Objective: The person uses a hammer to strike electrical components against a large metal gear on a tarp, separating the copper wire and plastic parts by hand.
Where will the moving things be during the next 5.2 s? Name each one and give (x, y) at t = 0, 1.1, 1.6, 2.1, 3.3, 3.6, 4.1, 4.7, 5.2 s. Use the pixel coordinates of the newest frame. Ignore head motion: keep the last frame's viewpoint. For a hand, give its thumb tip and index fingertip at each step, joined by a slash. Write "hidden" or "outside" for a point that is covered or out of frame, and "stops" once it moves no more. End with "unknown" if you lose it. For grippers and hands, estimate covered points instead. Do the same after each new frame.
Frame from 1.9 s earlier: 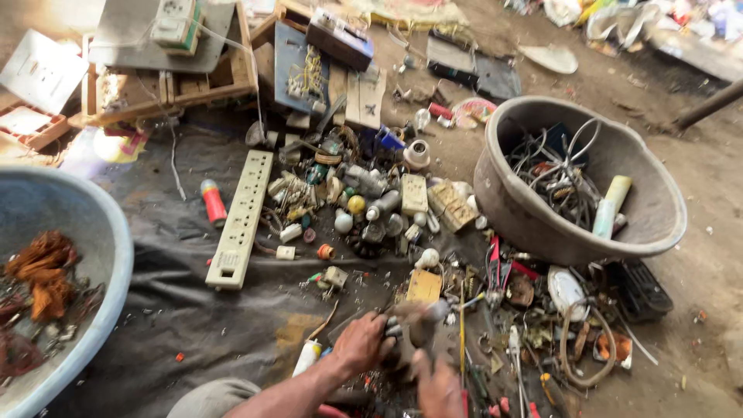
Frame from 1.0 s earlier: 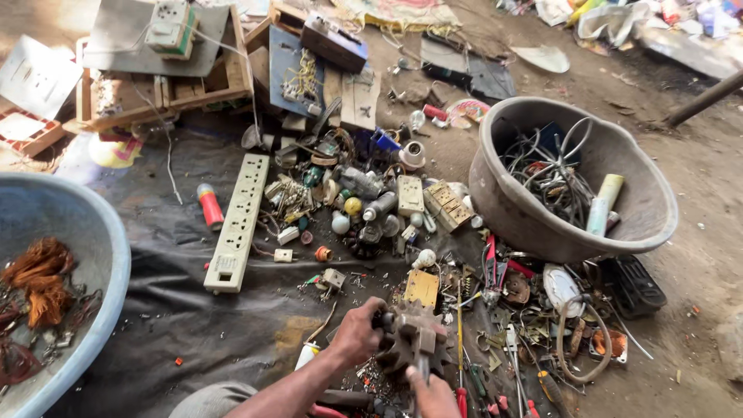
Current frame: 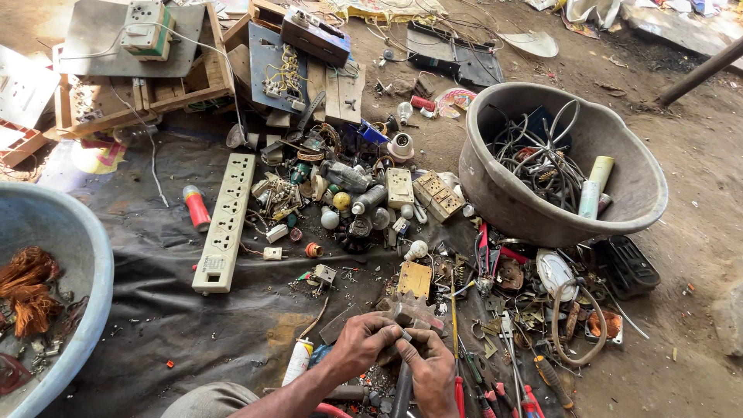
metal-headed hammer: (414, 320) (423, 326) (410, 328) (409, 325) (507, 350) (440, 325) (402, 327) (409, 342) (424, 329)
small black electrical fitting: (402, 336) (381, 321) (384, 326) (381, 319) (381, 321) (383, 330) (379, 326) (383, 333) (376, 312)
left hand: (395, 329)/(397, 332) (387, 334)/(379, 316) (389, 333)/(369, 296) (386, 335)/(374, 322) (385, 340)/(375, 324) (385, 343)/(371, 330) (381, 341)/(371, 325) (383, 341)/(381, 323) (378, 332)/(382, 310)
right hand: (402, 341)/(402, 332) (413, 353)/(413, 353) (409, 368)/(426, 347) (411, 364)/(428, 343) (448, 367)/(475, 341) (436, 353)/(457, 334) (406, 367)/(423, 346) (417, 372)/(433, 346) (420, 370)/(422, 360)

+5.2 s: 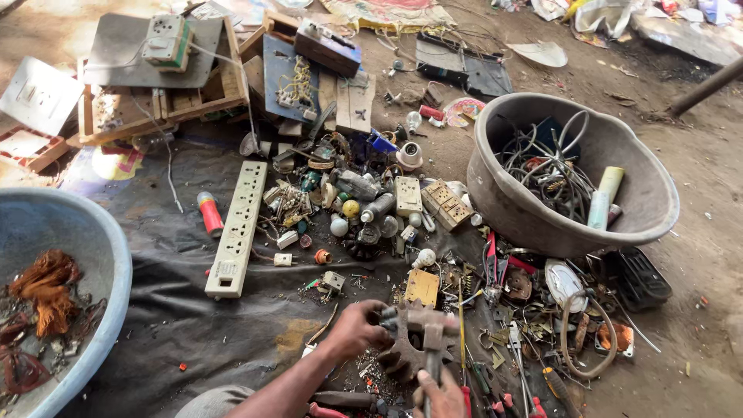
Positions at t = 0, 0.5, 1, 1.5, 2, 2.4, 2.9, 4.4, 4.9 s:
small black electrical fitting: (384, 317) (399, 345) (401, 337) (385, 323) (333, 299) (324, 290) (326, 286) (340, 285) (343, 286)
small metal ring piece: hidden hidden hidden (411, 348) (440, 342) hidden hidden hidden hidden
left hand: (386, 337)/(390, 316) (402, 361)/(406, 347) (391, 333)/(400, 332) (369, 315)/(386, 318) (323, 279)/(336, 281) (312, 274)/(320, 269) (317, 276)/(324, 265) (338, 282)/(342, 267) (340, 283)/(344, 270)
right hand: (427, 376)/(429, 366) (401, 352)/(402, 333) (417, 348)/(414, 337) (406, 354)/(415, 338) (441, 341)/(437, 333) (406, 300)/(409, 276) (422, 272)/(421, 266) (403, 276)/(398, 283) (403, 280)/(397, 280)

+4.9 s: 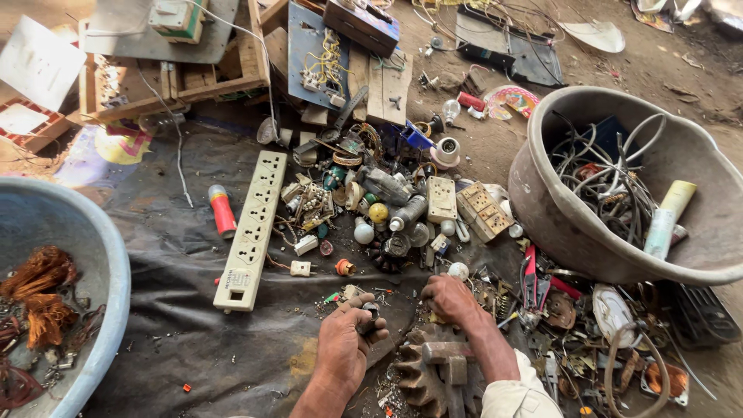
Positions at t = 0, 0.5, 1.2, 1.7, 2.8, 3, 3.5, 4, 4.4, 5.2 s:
small black electrical fitting: (368, 317) (370, 318) (390, 322) (391, 318) (442, 389) (442, 388) (442, 382) (431, 377) stops
yellow switch box: (454, 314) (454, 314) (454, 314) (457, 216) (445, 179) stops
left hand: (365, 314)/(370, 296) (367, 314)/(371, 297) (390, 336)/(389, 310) (393, 328)/(393, 306) (423, 391)/(448, 380) (432, 388)/(447, 382) (431, 375)/(439, 384) (426, 370)/(439, 370) (427, 371)/(441, 386) (424, 380)/(436, 370)
right hand: (431, 301)/(424, 299) (429, 302)/(431, 302) (491, 298)/(507, 293) (461, 242)/(487, 225) (455, 405)/(449, 389) (461, 392)/(444, 387) (461, 387)/(446, 388) (427, 395)/(432, 386) (428, 398)/(442, 380) (431, 398)/(441, 383)

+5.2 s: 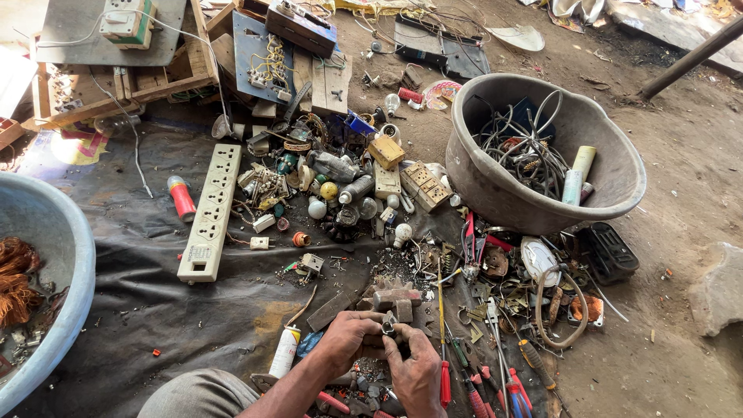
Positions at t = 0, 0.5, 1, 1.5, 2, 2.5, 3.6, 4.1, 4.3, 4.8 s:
metal-headed hammer: (403, 308) (403, 308) (400, 312) (427, 300) (412, 316) (423, 313) (431, 322) (399, 327) (417, 318) (402, 324)
small black electrical fitting: (389, 325) (381, 325) (366, 316) stops
left hand: (379, 327)/(391, 320) (379, 327)/(385, 317) (365, 315)/(367, 312) (375, 328)/(367, 308) (375, 329)/(369, 310) (380, 332)/(376, 310) (376, 332)/(372, 314) (367, 329)/(365, 322) stops
right hand: (386, 341)/(395, 328) (385, 350)/(382, 331) (394, 359)/(414, 344) (414, 339)/(414, 339) (416, 358)/(428, 340) (430, 366)/(432, 355) (427, 363)/(425, 364) (402, 366)/(408, 366) (421, 362)/(424, 358) (403, 363)/(407, 357)

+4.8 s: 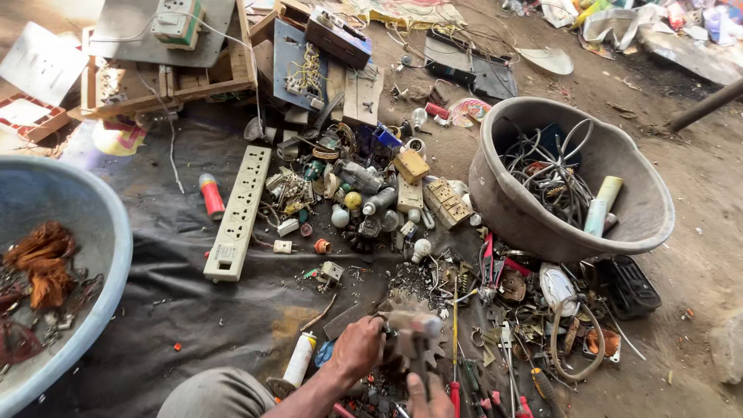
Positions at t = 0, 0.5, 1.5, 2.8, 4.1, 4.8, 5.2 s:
metal-headed hammer: (417, 337) (410, 341) (447, 334) (433, 333) stops
small black electrical fitting: (387, 330) (387, 340) (393, 334) (403, 342) (400, 346) (393, 342) (371, 339)
left hand: (380, 339)/(379, 333) (379, 343)/(380, 336) (381, 337)/(381, 331) (395, 355)/(403, 329) (397, 341)/(399, 337) (387, 328)/(392, 329) (373, 318)/(380, 322)
right hand: (415, 376)/(418, 370) (420, 369)/(424, 363) (434, 362)/(436, 360) (416, 341)/(409, 332) (412, 347)/(405, 334) (419, 344)/(409, 330) (422, 342)/(411, 329)

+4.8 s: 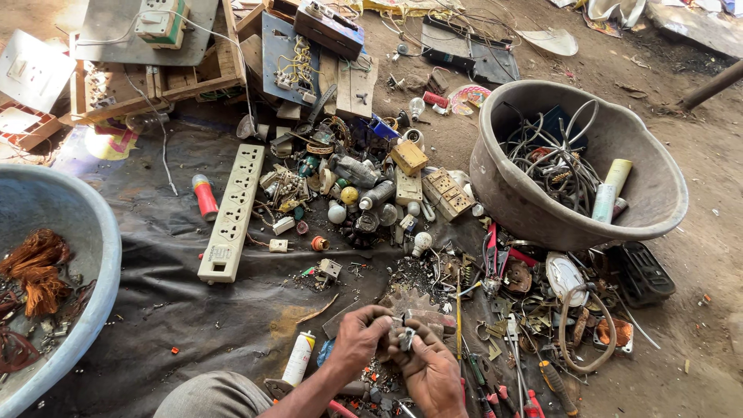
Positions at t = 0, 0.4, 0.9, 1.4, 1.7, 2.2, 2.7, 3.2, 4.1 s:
small black electrical fitting: (395, 333) (373, 330) hidden hidden hidden hidden hidden hidden hidden
small silver metal insert: (406, 339) (409, 337) (413, 342) (409, 340) (409, 338) (396, 325) (403, 336) (405, 339) (400, 332)
left hand: (389, 319)/(394, 319) (375, 309)/(382, 313) (379, 316)/(375, 313) (402, 355)/(405, 332) (401, 343)/(405, 329) (394, 333)/(401, 318) (401, 347)/(405, 328) (405, 349)/(407, 332) (397, 332)/(405, 327)
right hand: (421, 335)/(412, 321) (425, 333)/(414, 320) (423, 336)/(413, 319) (420, 335)/(412, 321) (430, 336)/(415, 320) (424, 339)/(419, 324) (412, 337)/(405, 335) (416, 335)/(406, 337) (432, 334)/(425, 333)

